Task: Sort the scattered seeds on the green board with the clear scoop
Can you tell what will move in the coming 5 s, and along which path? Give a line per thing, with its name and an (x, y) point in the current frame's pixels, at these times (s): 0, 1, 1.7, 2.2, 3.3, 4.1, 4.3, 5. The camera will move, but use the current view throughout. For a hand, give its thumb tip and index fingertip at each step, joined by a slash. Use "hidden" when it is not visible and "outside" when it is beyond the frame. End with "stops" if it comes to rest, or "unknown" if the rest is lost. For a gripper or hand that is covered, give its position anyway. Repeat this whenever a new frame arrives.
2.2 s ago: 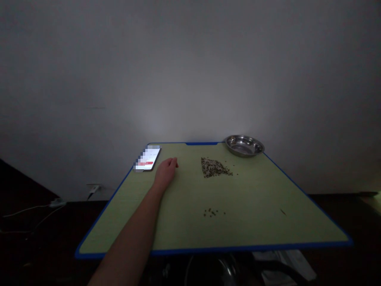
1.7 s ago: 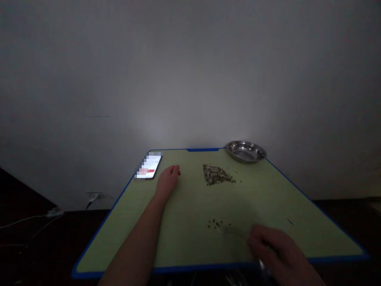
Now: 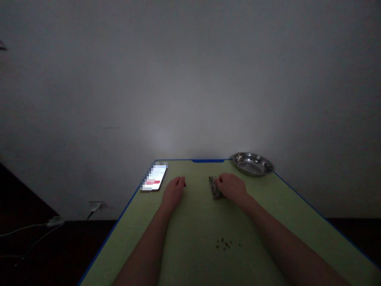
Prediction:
clear semicircular plastic scoop: (212, 188) (213, 186) (212, 184) (213, 184) (254, 187) (232, 175) (226, 170) (222, 192)
right hand: (217, 179)/(220, 184) (215, 174)/(217, 178) (215, 173)/(218, 177) (213, 172)/(216, 177) (256, 179)/(261, 188) (235, 172)/(234, 174) (228, 169)/(226, 169) (223, 185)/(222, 187)

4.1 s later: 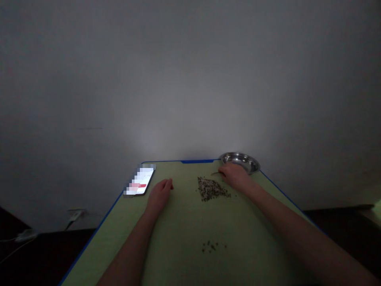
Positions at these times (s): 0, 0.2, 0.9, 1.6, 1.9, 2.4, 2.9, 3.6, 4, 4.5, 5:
clear semicircular plastic scoop: (220, 176) (214, 172) (211, 194) (227, 209) (228, 197) (227, 195) (224, 214) (217, 239) (218, 255) (222, 275) (224, 281)
large pile of mixed seeds: (211, 189) (211, 189) (206, 196) (208, 196) stops
small cluster of dark seeds: (211, 247) (211, 247) (211, 247) (211, 247) (211, 247) (211, 247) (211, 247) (215, 253) (219, 270) outside hidden
right hand: (223, 173)/(222, 175) (216, 170)/(215, 171) (211, 187)/(210, 189) (226, 203)/(223, 205) (230, 196)/(228, 198) (228, 195)/(228, 199) (221, 206)/(219, 208) (214, 231)/(210, 232) (216, 245)/(211, 247) (218, 262)/(214, 264) (219, 267)/(215, 271)

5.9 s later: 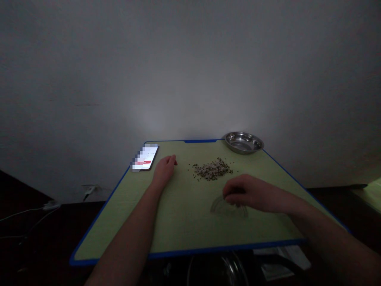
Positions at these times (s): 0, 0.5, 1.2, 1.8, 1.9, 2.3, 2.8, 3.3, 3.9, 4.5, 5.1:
clear semicircular plastic scoop: (229, 207) (244, 155) (234, 161) (242, 169) (244, 171) (248, 173) (249, 171) (241, 184) (221, 187) (208, 172) (207, 173)
large pile of mixed seeds: (212, 170) (212, 170) (212, 170) (212, 170) (212, 170) (212, 170) (212, 170) (212, 170) (212, 170) (204, 170) (203, 170)
right hand: (228, 200)/(228, 203) (244, 155)/(241, 156) (233, 158)/(227, 157) (246, 169)/(238, 169) (248, 172)/(239, 172) (251, 173)/(243, 173) (251, 169)/(244, 167) (240, 178)/(233, 180) (220, 183)/(216, 183) (211, 168)/(207, 168) (207, 170)/(204, 171)

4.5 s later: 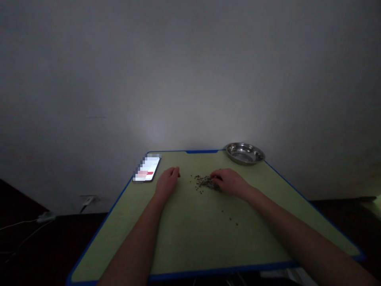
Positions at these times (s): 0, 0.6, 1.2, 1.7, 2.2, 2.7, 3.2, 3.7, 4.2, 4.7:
clear semicircular plastic scoop: (211, 184) (210, 184) (210, 181) (207, 179) (208, 183) (208, 180) (215, 184) (210, 184) (203, 179) (197, 180)
large pile of mixed seeds: (208, 182) (206, 182) (205, 180) (203, 180) (203, 180) (204, 181) (208, 181) (206, 181) (199, 180) hidden
right hand: (214, 180)/(210, 180) (211, 181)/(207, 182) (209, 177)/(208, 179) (206, 176)/(205, 177) (206, 180)/(205, 181) (207, 176)/(207, 177) (214, 182)/(211, 184) (210, 180)/(209, 181) (202, 175)/(202, 176) (197, 176)/(195, 177)

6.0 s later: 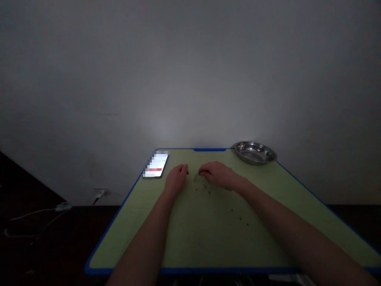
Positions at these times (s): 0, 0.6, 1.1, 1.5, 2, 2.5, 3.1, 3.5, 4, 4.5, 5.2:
clear semicircular plastic scoop: (202, 178) (195, 181) (194, 186) (198, 195) (212, 212) (226, 210) (231, 213) (246, 209) (229, 212) (229, 231) (237, 252)
small cluster of dark seeds: (205, 188) (205, 188) hidden hidden hidden (233, 219) (236, 224) (235, 225) (235, 225) (236, 243) hidden
right hand: (202, 174)/(198, 176) (195, 176)/(188, 178) (193, 181)/(188, 183) (197, 189)/(191, 192) (208, 204)/(203, 208) (223, 202)/(218, 205) (227, 204)/(224, 208) (243, 201)/(242, 205) (226, 205)/(224, 206) (224, 223)/(219, 223) (229, 241)/(226, 241)

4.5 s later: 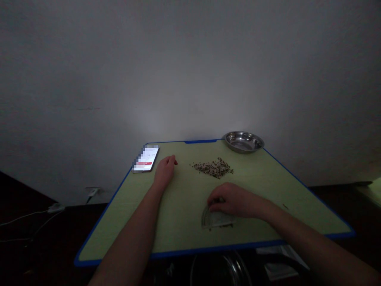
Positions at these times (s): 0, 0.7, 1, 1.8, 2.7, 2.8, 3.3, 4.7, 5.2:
clear semicircular plastic scoop: (216, 217) (223, 234) (224, 235) (239, 186) (215, 168) (215, 168) (217, 156) (231, 177) (222, 176)
right hand: (211, 210)/(207, 210) (215, 225)/(213, 226) (215, 226)/(213, 227) (237, 180)/(241, 187) (211, 164)/(213, 164) (211, 163)/(213, 163) (216, 153)/(217, 155) (232, 174)/(229, 176) (221, 169)/(220, 170)

